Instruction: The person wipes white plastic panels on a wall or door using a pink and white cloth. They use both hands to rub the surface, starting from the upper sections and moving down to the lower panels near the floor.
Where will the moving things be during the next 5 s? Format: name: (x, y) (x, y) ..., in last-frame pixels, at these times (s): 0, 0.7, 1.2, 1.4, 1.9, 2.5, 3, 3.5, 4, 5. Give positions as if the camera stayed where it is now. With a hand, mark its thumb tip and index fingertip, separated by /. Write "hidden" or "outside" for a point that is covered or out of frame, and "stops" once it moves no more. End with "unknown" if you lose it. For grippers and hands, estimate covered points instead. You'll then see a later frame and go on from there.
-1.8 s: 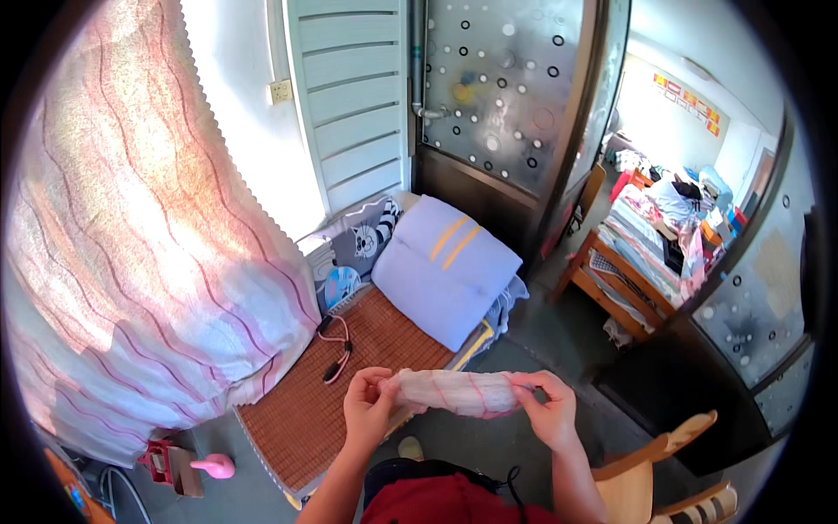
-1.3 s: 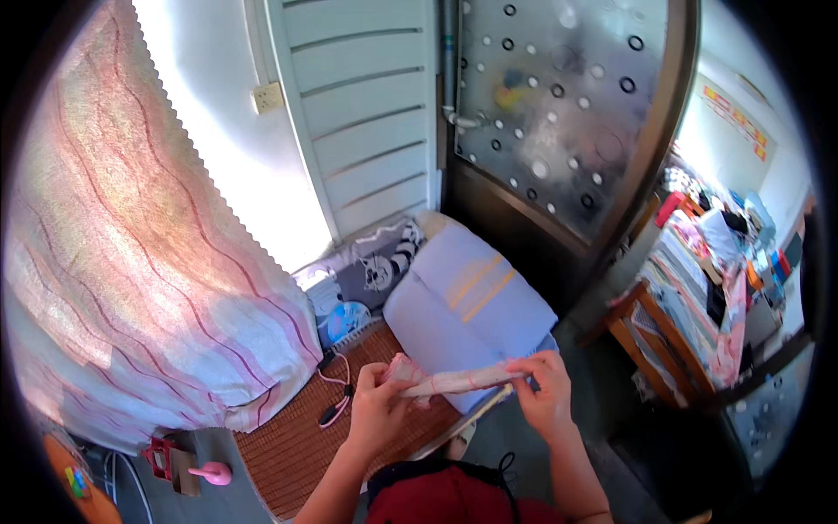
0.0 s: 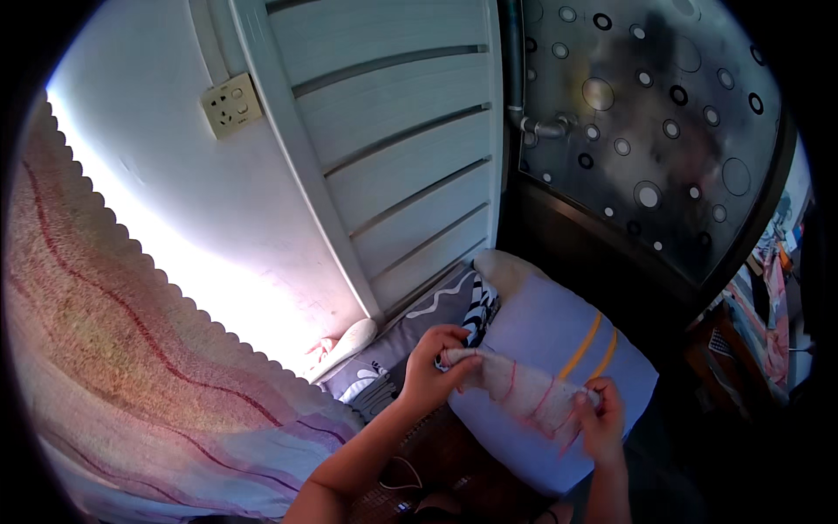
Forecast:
pink and white cloth: (521, 389) (392, 307) (300, 179) (304, 173) (311, 183) (306, 177) (298, 166) (309, 181) (285, 107) (315, 179)
left hand: (473, 358)/(462, 346) (350, 304)/(355, 300) (300, 199)/(285, 191) (321, 207)/(310, 180) (341, 213)/(316, 188) (352, 206)/(312, 179) (343, 198)/(305, 170) (357, 210)/(317, 180) (279, 133)/(270, 104) (322, 184)/(281, 173)
right hand: (578, 394)/(582, 390) (420, 293)/(427, 281) (315, 194)/(308, 174) (306, 193)/(300, 181) (314, 189)/(312, 182) (310, 185)/(309, 178) (303, 172)/(305, 167) (312, 183)/(314, 178) (291, 112)/(292, 106) (320, 175)/(323, 164)

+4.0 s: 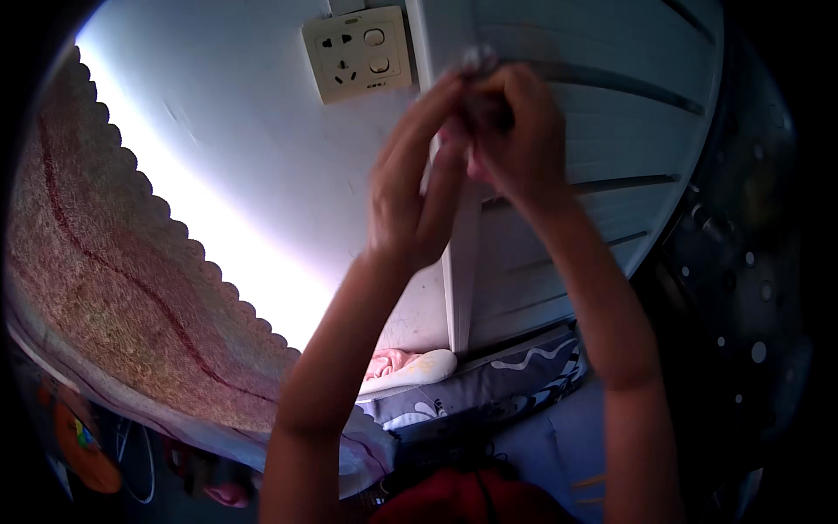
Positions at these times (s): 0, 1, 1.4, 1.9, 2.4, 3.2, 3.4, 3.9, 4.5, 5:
pink and white cloth: (474, 94) (474, 212) (479, 227) outside (459, 122) outside outside (488, 2) (471, 0) (618, 40)
left hand: (458, 148)/(451, 80) (476, 214)/(424, 179) (481, 221)/(433, 189) (487, 230)/(431, 196) (487, 228)/(436, 192) stops
right hand: (475, 102)/(482, 94) (482, 208)/(493, 197) (488, 225)/(497, 210) outside (461, 129)/(470, 116) outside unknown

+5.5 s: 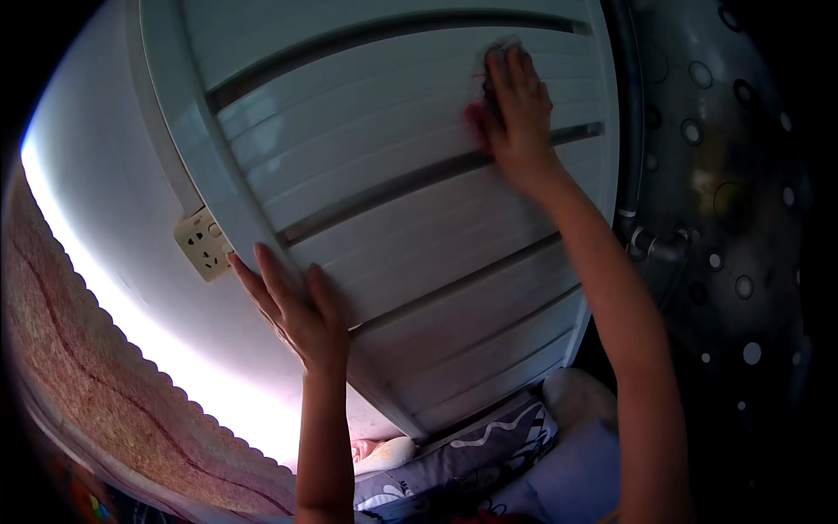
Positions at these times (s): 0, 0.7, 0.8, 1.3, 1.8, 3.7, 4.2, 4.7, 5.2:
pink and white cloth: (488, 98) (504, 93) (495, 97) (479, 111) (515, 120) (347, 100) (278, 130) (257, 137) (271, 144)
left hand: (307, 268)/(256, 244) (363, 197)/(332, 147) (364, 200)/(336, 149) (367, 203)/(336, 153) (369, 206)/(340, 155) (359, 268)/(288, 233) (369, 257)/(298, 224) (372, 250)/(329, 208) (355, 241)/(305, 203)
right hand: (482, 104)/(494, 52) (491, 99)/(510, 43) (487, 104)/(501, 45) (479, 113)/(493, 52) (503, 134)/(515, 75) (330, 126)/(332, 50) (283, 136)/(246, 84) (274, 145)/(225, 104) (285, 186)/(264, 124)

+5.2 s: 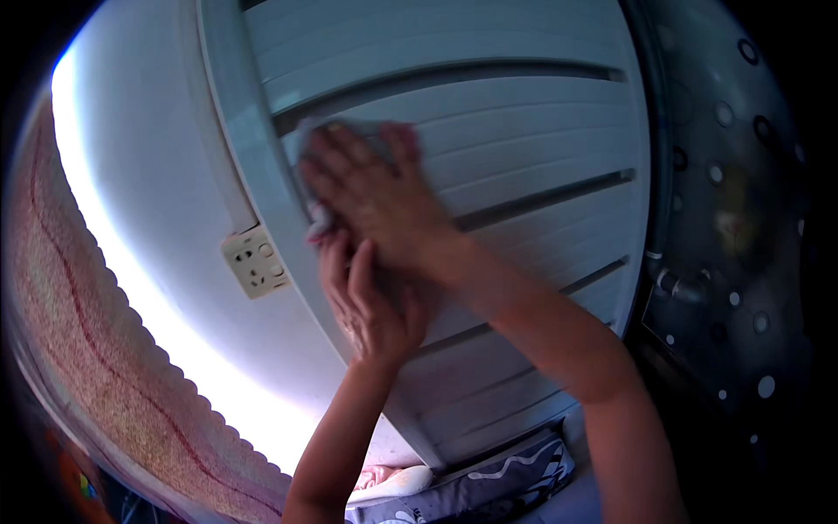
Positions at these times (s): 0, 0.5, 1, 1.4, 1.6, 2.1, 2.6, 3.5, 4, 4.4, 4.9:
pink and white cloth: (334, 170) (600, 101) (609, 104) (582, 91) (604, 100) (655, 189) (621, 127) (605, 122) (477, 152) (565, 47) (615, 64)
left hand: (412, 274)/(370, 234) (472, 209)/(448, 142) (480, 208)/(449, 139) (475, 208)/(439, 137) (471, 208)/(436, 139) (471, 205)/(439, 139) (474, 209)/(438, 140) (473, 212)/(438, 144) (471, 212)/(431, 144) (484, 214)/(441, 145) (425, 146)/(374, 76)
right hand: (344, 213)/(329, 150) (575, 105)/(586, 87) (595, 114)/(618, 86) (580, 99)/(595, 64) (605, 109)/(619, 79) (656, 182)/(652, 168) (623, 118)/(626, 112) (615, 105)/(620, 101) (508, 134)/(509, 119) (568, 48)/(565, 35) (619, 59)/(617, 51)

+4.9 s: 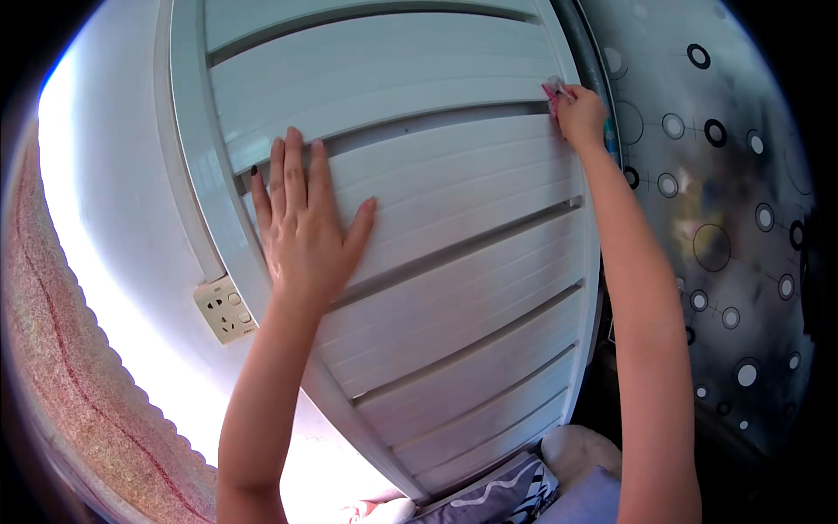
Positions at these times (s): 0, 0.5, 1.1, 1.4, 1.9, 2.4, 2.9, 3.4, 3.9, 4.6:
pink and white cloth: (555, 94) (527, 97) (428, 50) (228, 81) (276, 177) (416, 118) (407, 108) (283, 79) (461, 46) (536, 57)
left hand: (367, 199)/(318, 138) (374, 207)/(315, 142) (319, 230)/(239, 171) (311, 237)/(224, 181) (324, 248)/(225, 187) (312, 242)/(260, 185) (315, 242)/(254, 182) (311, 241)/(259, 179) (325, 236)/(273, 174) (315, 244)/(276, 181)
right hand: (558, 89)/(557, 81) (529, 90)/(532, 86) (408, 46)/(411, 27) (247, 88)/(228, 67) (274, 245)/(241, 212) (414, 142)/(414, 101) (399, 130)/(393, 93) (281, 96)/(278, 67) (447, 43)/(456, 23) (534, 59)/(542, 37)

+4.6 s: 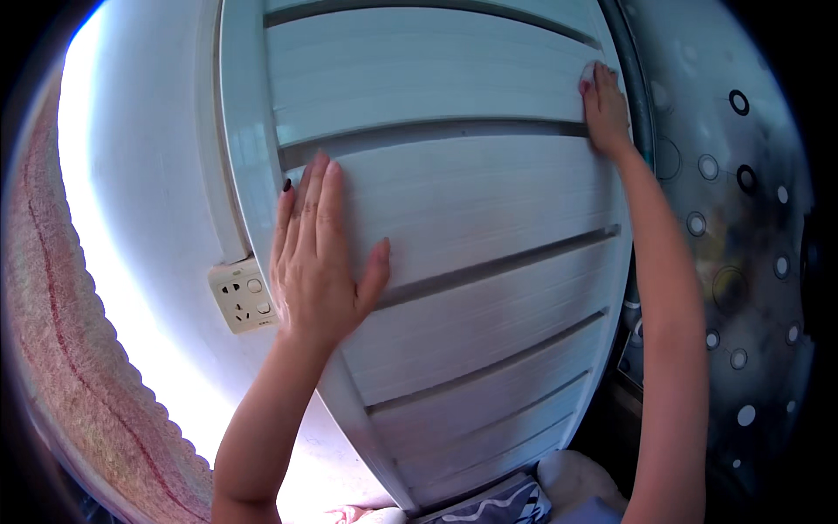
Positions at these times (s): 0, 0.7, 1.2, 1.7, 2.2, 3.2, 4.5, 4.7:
pink and white cloth: (591, 81) (597, 91) (495, 86) (408, 105) (549, 112) (525, 232) (576, 271) (603, 258)
left hand: (364, 236)/(334, 159) (371, 239)/(348, 164) (356, 247)/(331, 173) (354, 246)/(322, 170) (363, 241)/(325, 171) (371, 245)/(349, 183) unknown
right hand: (589, 83)/(598, 63) (600, 84)/(612, 69) (491, 100)/(496, 62) (414, 132)/(403, 87) (540, 115)/(536, 86) (514, 252)/(516, 216) (582, 280)/(590, 250) (596, 275)/(604, 245)

